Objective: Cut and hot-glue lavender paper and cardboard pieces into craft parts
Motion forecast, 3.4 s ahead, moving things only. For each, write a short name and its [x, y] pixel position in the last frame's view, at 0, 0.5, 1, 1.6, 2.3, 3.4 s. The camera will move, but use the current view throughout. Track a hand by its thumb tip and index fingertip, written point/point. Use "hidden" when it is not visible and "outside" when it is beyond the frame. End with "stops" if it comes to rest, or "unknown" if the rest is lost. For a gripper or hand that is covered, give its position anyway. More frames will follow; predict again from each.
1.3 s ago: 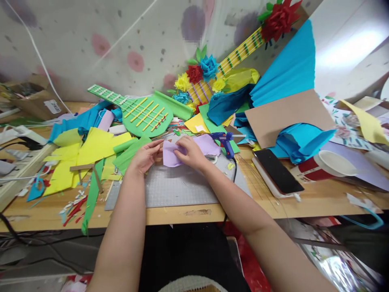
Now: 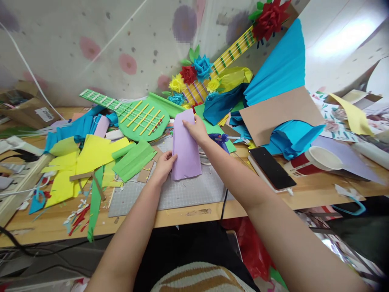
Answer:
large lavender paper sheet: [185, 146] [185, 141] [175, 144] [174, 141] [167, 138] [169, 137]
white-handled scissors: [205, 157] [205, 157] [205, 157] [205, 157] [202, 154] [206, 171]
left hand: [181, 155]/[179, 154] [180, 158]/[178, 155] [177, 156]/[175, 152] [177, 155]/[174, 151] [165, 149]/[161, 145] [174, 148]/[169, 147]
right hand: [182, 121]/[187, 119] [185, 136]/[189, 125] [176, 157]/[172, 147] [180, 163]/[176, 145] [204, 157]/[205, 150] [195, 162]/[197, 175]

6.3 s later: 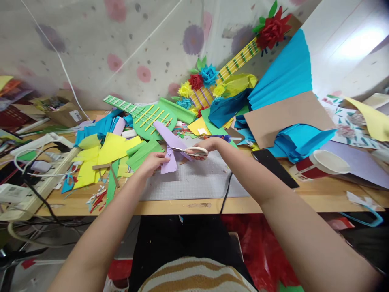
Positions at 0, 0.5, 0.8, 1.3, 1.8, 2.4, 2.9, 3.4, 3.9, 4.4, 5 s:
small lavender paper piece: hidden hidden [164, 163] [167, 161] [167, 168] [171, 168] [174, 169] [177, 161] [184, 161] [186, 163] [185, 157]
white-handled scissors: [191, 151] [190, 152] [191, 154] [193, 158] [195, 161] [200, 160] [200, 160] [202, 151] [208, 151] stops
left hand: [174, 161]/[170, 158] [171, 163]/[167, 161] [168, 163]/[165, 161] [168, 160]/[167, 157] [171, 164]/[171, 161] [174, 166]/[176, 165] [177, 167]/[179, 165] [180, 159]/[178, 157] [185, 160]/[183, 154] [186, 165]/[185, 156] [183, 161]/[173, 149]
right hand: [186, 155]/[194, 160] [187, 158]/[193, 159] [187, 160]/[194, 161] [192, 164]/[198, 156] [195, 167]/[198, 154] [199, 169]/[202, 157] [199, 169]/[204, 160] [202, 156]/[207, 152] [186, 154]/[188, 148] [188, 153]/[191, 149] [195, 149]/[198, 150]

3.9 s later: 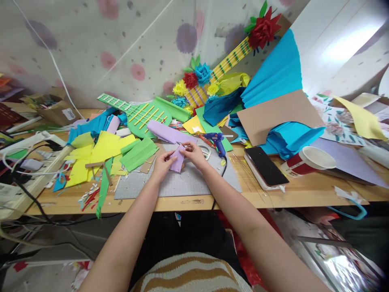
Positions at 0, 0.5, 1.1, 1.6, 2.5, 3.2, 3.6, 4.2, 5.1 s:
small lavender paper piece: [177, 159] [179, 161] [178, 155] [179, 155] [179, 154] [176, 158] [175, 152] [147, 146] [147, 150]
blue hot glue gun: [216, 140] [216, 140] [216, 140] [216, 140] [216, 140] [216, 140] [216, 140] [215, 138] [194, 145]
curved brown cardboard piece: hidden hidden hidden hidden hidden hidden hidden [170, 164] [167, 155]
left hand: [178, 157]/[177, 151] [180, 163]/[179, 154] [177, 158]/[167, 147] [174, 158]/[172, 155] [177, 160]/[172, 151] [179, 161]/[175, 147] [176, 158]/[175, 151] [162, 154]/[161, 150] [168, 154]/[165, 151]
right hand: [179, 151]/[181, 146] [182, 151]/[185, 147] [188, 147]/[192, 147] [188, 149]/[190, 147] [186, 151]/[185, 148] [183, 155]/[180, 154] [188, 148]/[190, 146] [211, 142]/[217, 144] [191, 149]/[192, 152]

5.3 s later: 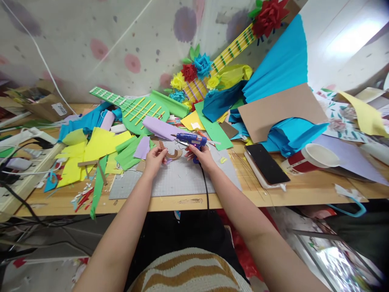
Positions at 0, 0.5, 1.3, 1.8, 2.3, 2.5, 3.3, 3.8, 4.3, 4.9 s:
blue hot glue gun: [192, 140] [191, 144] [192, 143] [190, 145] [189, 145] [188, 146] [185, 152] [185, 153] [186, 152] [188, 150]
left hand: [168, 150]/[167, 151] [166, 150]/[167, 149] [163, 149]/[164, 148] [165, 151]/[170, 153] [166, 152]/[170, 154] [166, 152]/[170, 154] [162, 150]/[166, 151] [159, 147]/[163, 148] stops
right hand: [189, 146]/[188, 148] [189, 147]/[189, 151] [189, 146]/[190, 153] [185, 151]/[189, 156] [186, 150]/[188, 154] [184, 152]/[187, 154] [181, 159]/[183, 157] [182, 161]/[182, 158] [183, 159]/[185, 159] [186, 157]/[188, 157]

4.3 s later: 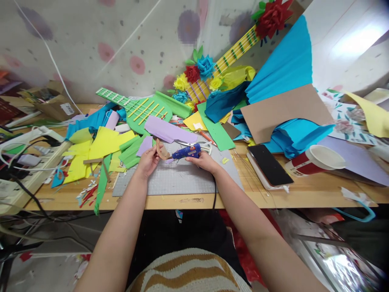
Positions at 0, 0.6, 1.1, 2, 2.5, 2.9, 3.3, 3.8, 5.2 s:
curved brown cardboard piece: [161, 152] [162, 151] [162, 152] [163, 154] [165, 156] stops
left hand: [159, 145]/[162, 146] [159, 145]/[162, 146] [160, 146]/[164, 147] [162, 147]/[165, 148] [165, 149]/[169, 151] [167, 151]/[170, 155] stops
right hand: [185, 159]/[187, 159] [188, 156]/[189, 156] [188, 156]/[189, 156] [184, 159]/[185, 157] [184, 157]/[184, 154] [185, 155]/[185, 152] [188, 152]/[188, 150] [187, 152]/[188, 149] [185, 158]/[184, 153]

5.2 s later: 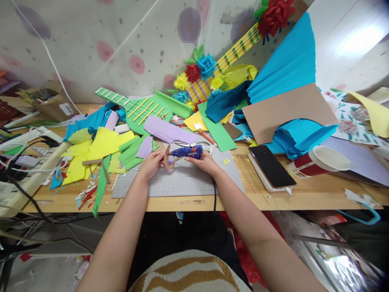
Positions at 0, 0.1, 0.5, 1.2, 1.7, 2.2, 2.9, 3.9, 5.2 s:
small lavender paper piece: [145, 147] [145, 147] [145, 147] [145, 147] [145, 147] [145, 147] [143, 143] [171, 162] [168, 160]
blue hot glue gun: [188, 152] [189, 152] [188, 153] [219, 134] [225, 138] [225, 139] stops
curved brown cardboard piece: [167, 159] [167, 159] [166, 159] [147, 150] [148, 148] [138, 148] [131, 146] [168, 158] [165, 158]
left hand: [167, 151]/[171, 155] [167, 151]/[170, 156] [167, 152]/[171, 154] [145, 143]/[151, 143] [142, 144]/[147, 140] [129, 142]/[134, 139] [123, 143]/[127, 140] [171, 151]/[173, 155] [170, 151]/[173, 152]
right hand: [185, 159]/[185, 154] [185, 158]/[185, 153] [185, 161]/[185, 157] [211, 139]/[212, 141] [219, 140]/[226, 142] [223, 142]/[236, 141] [146, 146]/[152, 149] [177, 151]/[181, 148] [174, 156]/[180, 149]

